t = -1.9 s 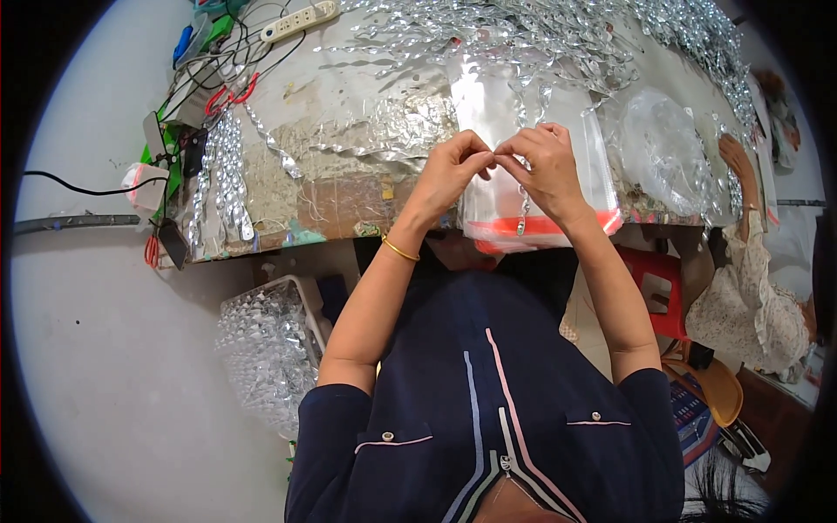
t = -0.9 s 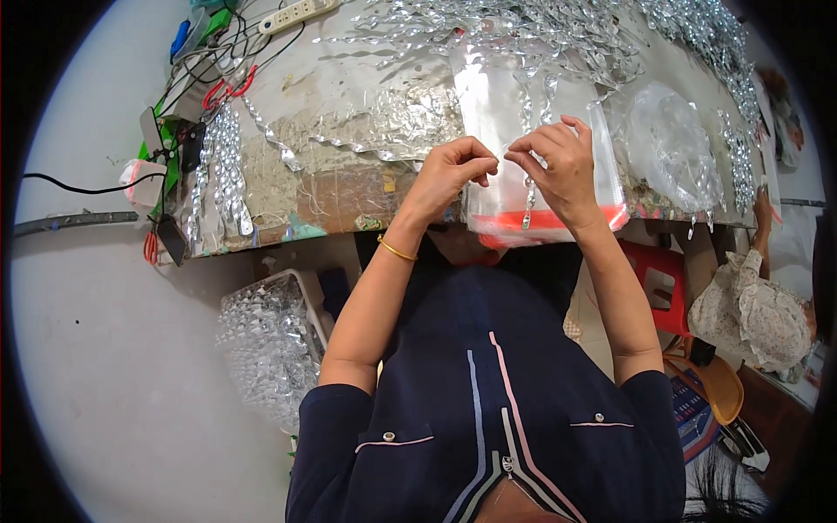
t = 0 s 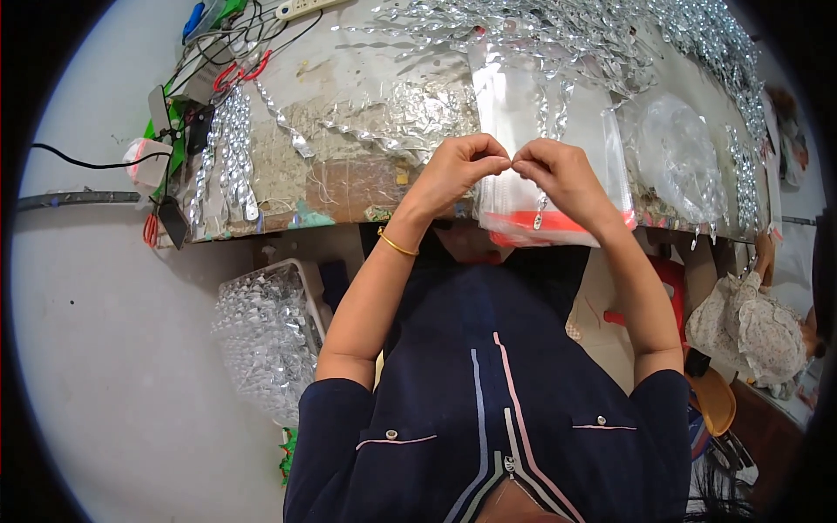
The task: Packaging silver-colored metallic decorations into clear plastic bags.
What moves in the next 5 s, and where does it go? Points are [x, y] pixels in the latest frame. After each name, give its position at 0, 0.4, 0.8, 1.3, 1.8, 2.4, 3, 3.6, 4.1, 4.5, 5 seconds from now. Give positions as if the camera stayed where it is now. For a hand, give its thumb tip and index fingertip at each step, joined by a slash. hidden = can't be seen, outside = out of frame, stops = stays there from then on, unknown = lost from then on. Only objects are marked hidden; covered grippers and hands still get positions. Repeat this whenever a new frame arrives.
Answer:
twisted silver metallic strip: [391, 145] [383, 136] [379, 135] [374, 133] [370, 132] [373, 132] [327, 106] [269, 115] stops
twisted silver metallic strip: [543, 131] [543, 131] [543, 131] [543, 131] [543, 131] [543, 131] [543, 131] [543, 131] [543, 131] [543, 163] [510, 189]
left hand: [506, 163]/[505, 166] [486, 145]/[484, 145] [483, 133]/[484, 137] [474, 119]/[474, 121] [471, 123]/[472, 122] [472, 137]/[474, 140] [423, 142]/[424, 136] [274, 171]/[271, 168] [567, 117]/[561, 105] [556, 105]/[552, 93] [540, 126]/[534, 106]
right hand: [521, 164]/[523, 158] [517, 167]/[494, 145] [494, 146]/[483, 112] [498, 127]/[488, 118] [481, 122]/[476, 114] [544, 96]/[547, 91] [484, 189]/[483, 183] [605, 164]/[603, 159] [651, 135]/[651, 133] [664, 173]/[667, 179] [675, 182]/[678, 186]

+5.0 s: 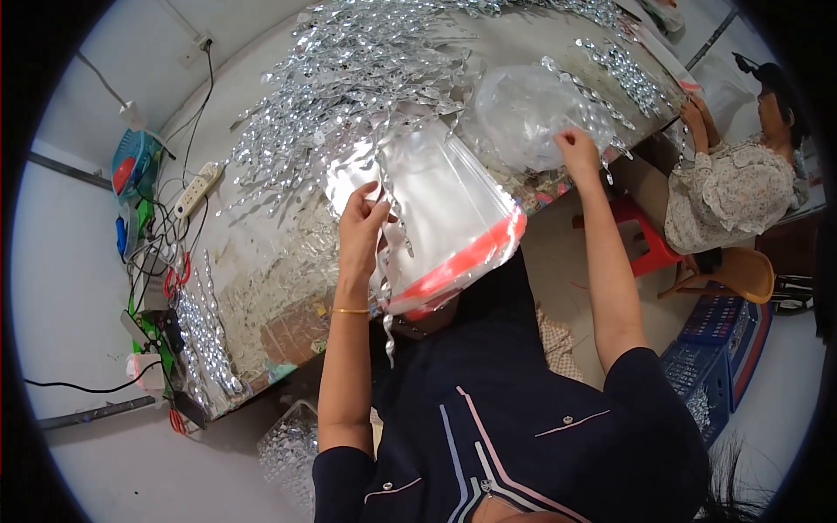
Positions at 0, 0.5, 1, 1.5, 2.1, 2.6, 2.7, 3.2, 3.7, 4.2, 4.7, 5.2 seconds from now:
twisted silver metallic strip: [385, 278] [386, 289] [375, 290] [379, 297] [372, 294] [367, 245] [367, 245] [370, 246] [378, 244] [379, 244] [378, 247] [372, 249]
left hand: [388, 203]/[379, 187] [390, 229]/[382, 211] [371, 239]/[378, 230] [371, 232]/[379, 232] [371, 236]/[376, 238] [364, 238]/[376, 234] [364, 239]/[375, 236] [367, 242]/[383, 246] [376, 240]/[386, 242] [376, 241]/[384, 240] [377, 243]/[380, 230] [378, 248]/[373, 230]
right hand: [554, 138]/[561, 139] [552, 87]/[548, 83] [404, 192]/[401, 191] [386, 223]/[386, 222] [381, 236]/[382, 231] [377, 223]/[380, 219] [378, 224]/[380, 222] [378, 229]/[380, 225] [383, 229]/[385, 226] [390, 235]/[391, 229] [390, 237]/[391, 232] [379, 231]/[384, 229]

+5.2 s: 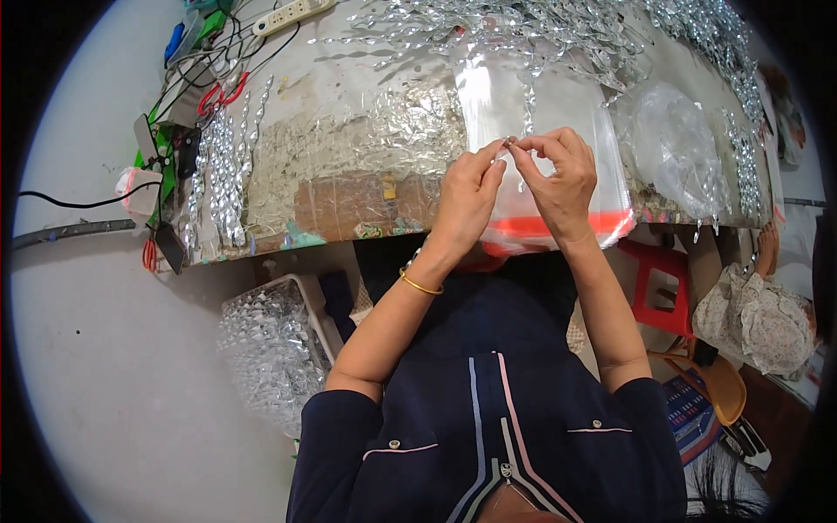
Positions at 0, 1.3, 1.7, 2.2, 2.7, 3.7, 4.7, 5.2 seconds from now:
twisted silver metallic strip: [494, 161] [403, 172] [410, 173] [411, 175] [404, 175] [391, 178] [383, 184] [378, 177]
left hand: [501, 164]/[503, 143] [475, 153]/[481, 132] [490, 144]/[490, 144] [499, 138]/[496, 140] [508, 133]/[505, 136] [515, 143]/[513, 145] [503, 160]/[505, 161] [480, 147]/[477, 148]
right hand: [516, 148]/[524, 150] [503, 133]/[500, 133] [517, 141]/[519, 132] [540, 155]/[544, 153] [529, 136]/[536, 132] [526, 139]/[528, 132] [523, 166]/[519, 151] [506, 160]/[487, 134]

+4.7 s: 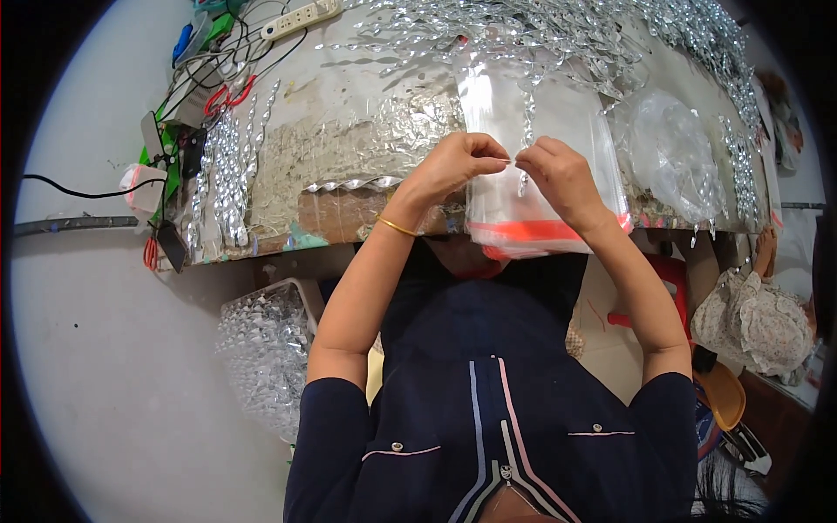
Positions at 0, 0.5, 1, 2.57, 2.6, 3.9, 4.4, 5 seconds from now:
twisted silver metallic strip: [388, 182] [385, 174] [380, 174] [374, 181] [376, 181] [258, 148] [262, 149] hidden
twisted silver metallic strip: hidden hidden hidden hidden hidden hidden [580, 155] [567, 181]
left hand: [504, 164]/[505, 166] [481, 152]/[478, 152] [480, 145]/[478, 149] [469, 157]/[469, 161] [468, 159]/[469, 162] [293, 204]/[291, 185] [531, 189]/[538, 169] [519, 188]/[521, 156]
right hand: [523, 170]/[519, 156] [506, 164]/[489, 139] [493, 150]/[485, 136] [517, 135]/[515, 130] [532, 126]/[529, 122] [572, 120]/[565, 111] [596, 180]/[592, 172] [585, 202]/[578, 191]

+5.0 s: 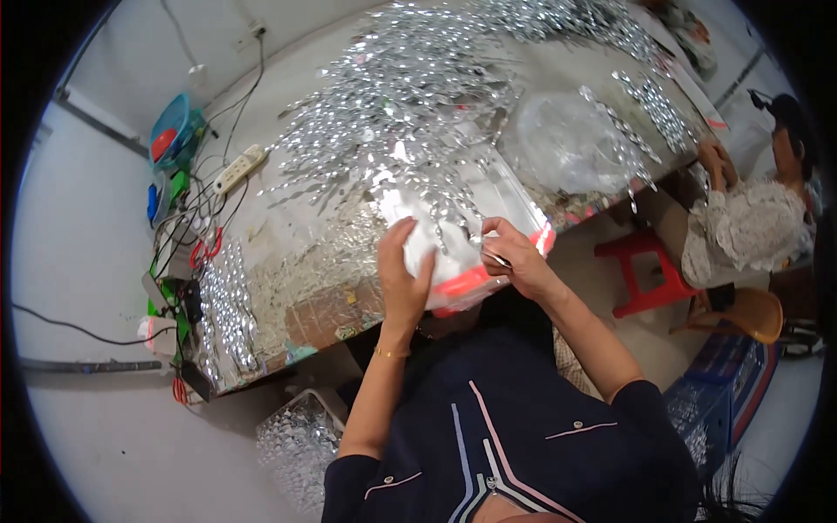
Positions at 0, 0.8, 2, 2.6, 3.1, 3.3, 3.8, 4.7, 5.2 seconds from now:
twisted silver metallic strip: [464, 231] [396, 308] [415, 265] [405, 284] [387, 295] [384, 294] [374, 300] [397, 304] [397, 308]
left hand: [434, 255]/[423, 230] [435, 262]/[432, 254] [419, 260]/[420, 260] [403, 254]/[406, 255] [394, 227]/[399, 224] [389, 228]/[392, 225] [378, 235]/[381, 234] [414, 246]/[416, 248] [421, 249]/[423, 252]
right hand: [486, 240]/[478, 234] [585, 163]/[591, 160] [493, 81]/[488, 82] [440, 116]/[437, 120] [414, 231]/[415, 226] [414, 231]/[416, 226] [448, 216]/[448, 212] [470, 184]/[461, 202] [452, 189]/[444, 177]

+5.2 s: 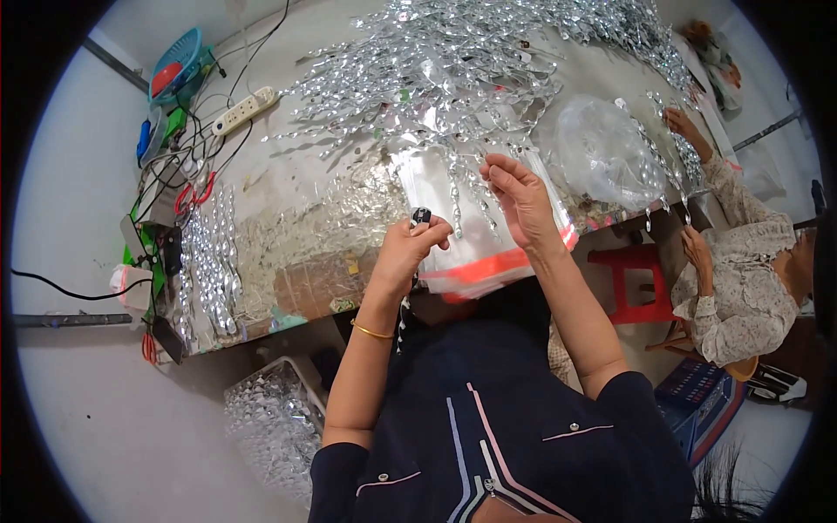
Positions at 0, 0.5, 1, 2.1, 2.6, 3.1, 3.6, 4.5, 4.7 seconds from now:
twisted silver metallic strip: [409, 286] [404, 297] [406, 283] [397, 292] [405, 292] [407, 269] [413, 279] stops
left hand: [447, 227]/[447, 231] [442, 235]/[444, 240] [412, 218]/[414, 215] [406, 217]/[413, 217] [416, 218]/[424, 217] [416, 222]/[420, 228] [408, 227]/[420, 223] [417, 232]/[425, 222] [422, 232]/[427, 219]
right hand: [494, 171]/[485, 157] [498, 163]/[492, 147] [478, 170]/[476, 151] [432, 219]/[428, 211] [436, 219]/[438, 206] [436, 227]/[438, 225] [435, 224]/[441, 224] [432, 222]/[437, 220] [435, 221]/[436, 213]

